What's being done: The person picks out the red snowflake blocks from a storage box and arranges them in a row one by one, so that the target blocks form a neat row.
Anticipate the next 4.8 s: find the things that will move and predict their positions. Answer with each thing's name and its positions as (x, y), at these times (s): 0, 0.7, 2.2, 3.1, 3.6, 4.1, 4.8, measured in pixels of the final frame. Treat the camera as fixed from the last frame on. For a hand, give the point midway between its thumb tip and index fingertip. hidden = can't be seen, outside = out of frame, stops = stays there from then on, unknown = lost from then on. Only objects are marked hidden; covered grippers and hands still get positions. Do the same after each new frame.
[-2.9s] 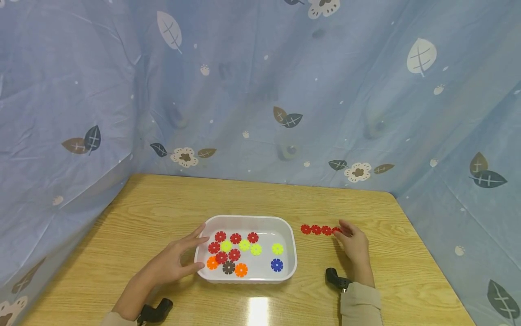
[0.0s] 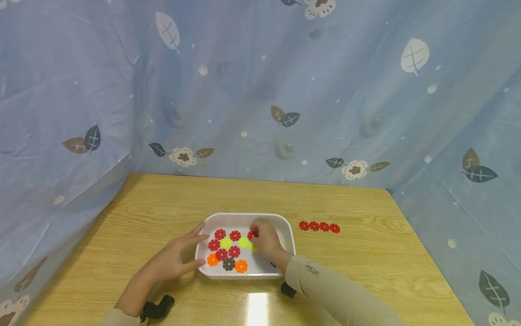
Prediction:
red snowflake block: (252, 235) (251, 236) (303, 217) (345, 226) stops
right hand: (252, 236) (249, 240) (307, 217) (350, 226) (352, 229) (352, 231) (341, 220)

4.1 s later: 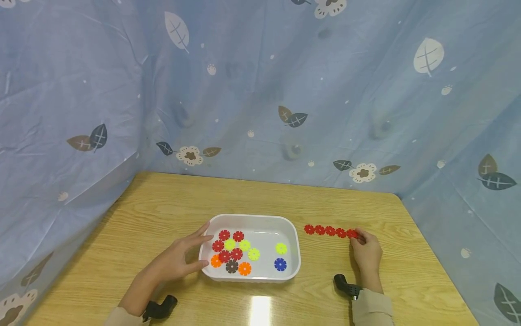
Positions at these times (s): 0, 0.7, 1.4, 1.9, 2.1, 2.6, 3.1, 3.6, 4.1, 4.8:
right hand: (358, 236) (348, 224) (291, 226) (250, 234) (240, 238) (234, 251) (236, 255) (236, 256) (232, 260) (233, 262)

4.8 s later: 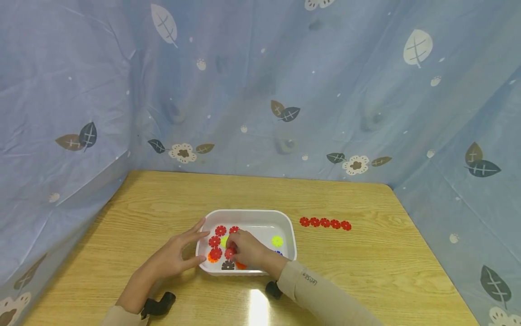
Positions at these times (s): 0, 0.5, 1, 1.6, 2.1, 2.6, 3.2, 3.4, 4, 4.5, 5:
red snowflake block: (230, 254) (230, 253) (231, 249) (232, 238) (275, 219) (306, 221) (307, 233) stops
right hand: (230, 257) (231, 256) (230, 253) (234, 239) (278, 220) (309, 221) (310, 233) (311, 231) (289, 223) (239, 225) (226, 222)

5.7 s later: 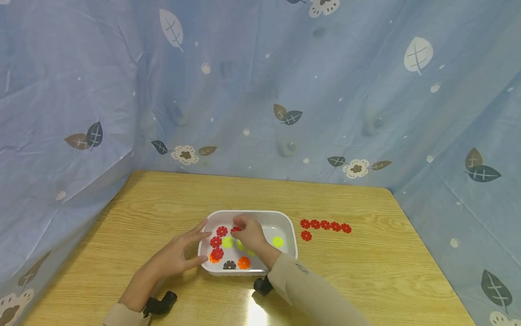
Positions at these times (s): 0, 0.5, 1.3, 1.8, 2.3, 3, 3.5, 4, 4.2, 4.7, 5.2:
red snowflake block: (236, 232) (237, 232) (237, 229) (239, 228) (261, 218) (313, 223) (318, 234) stops
right hand: (233, 229) (235, 232) (234, 235) (236, 229) (262, 219) (314, 223) (321, 234) (322, 233) (322, 229) (297, 224) (253, 226)

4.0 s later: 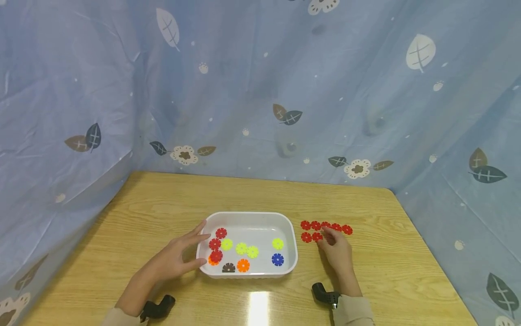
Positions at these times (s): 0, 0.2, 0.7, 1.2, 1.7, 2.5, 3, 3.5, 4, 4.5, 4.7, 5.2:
red snowflake block: (216, 255) (216, 255) (216, 255) (216, 255) (216, 255) (216, 255) (217, 254) (218, 254) (217, 245) (245, 233) (267, 229) (311, 225)
right hand: (323, 235) (323, 231) (296, 226) (252, 228) (223, 233) (214, 255) (216, 260) (217, 258) (220, 247) (246, 233) (269, 229) (314, 225)

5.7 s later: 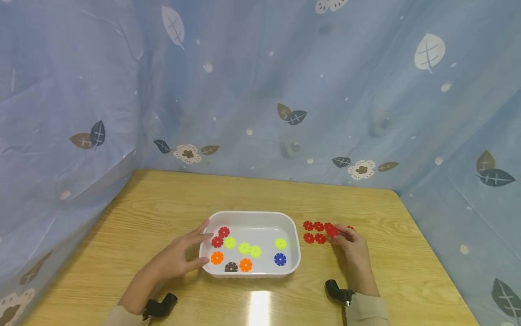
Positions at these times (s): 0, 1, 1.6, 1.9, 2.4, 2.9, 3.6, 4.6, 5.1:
red snowflake block: (217, 242) (217, 242) (217, 242) (217, 242) (217, 242) (217, 242) (218, 242) (219, 243) (233, 235)
right hand: (337, 232) (332, 226) (278, 229) (246, 228) (218, 223) (217, 233) (218, 243) (219, 246) (235, 237)

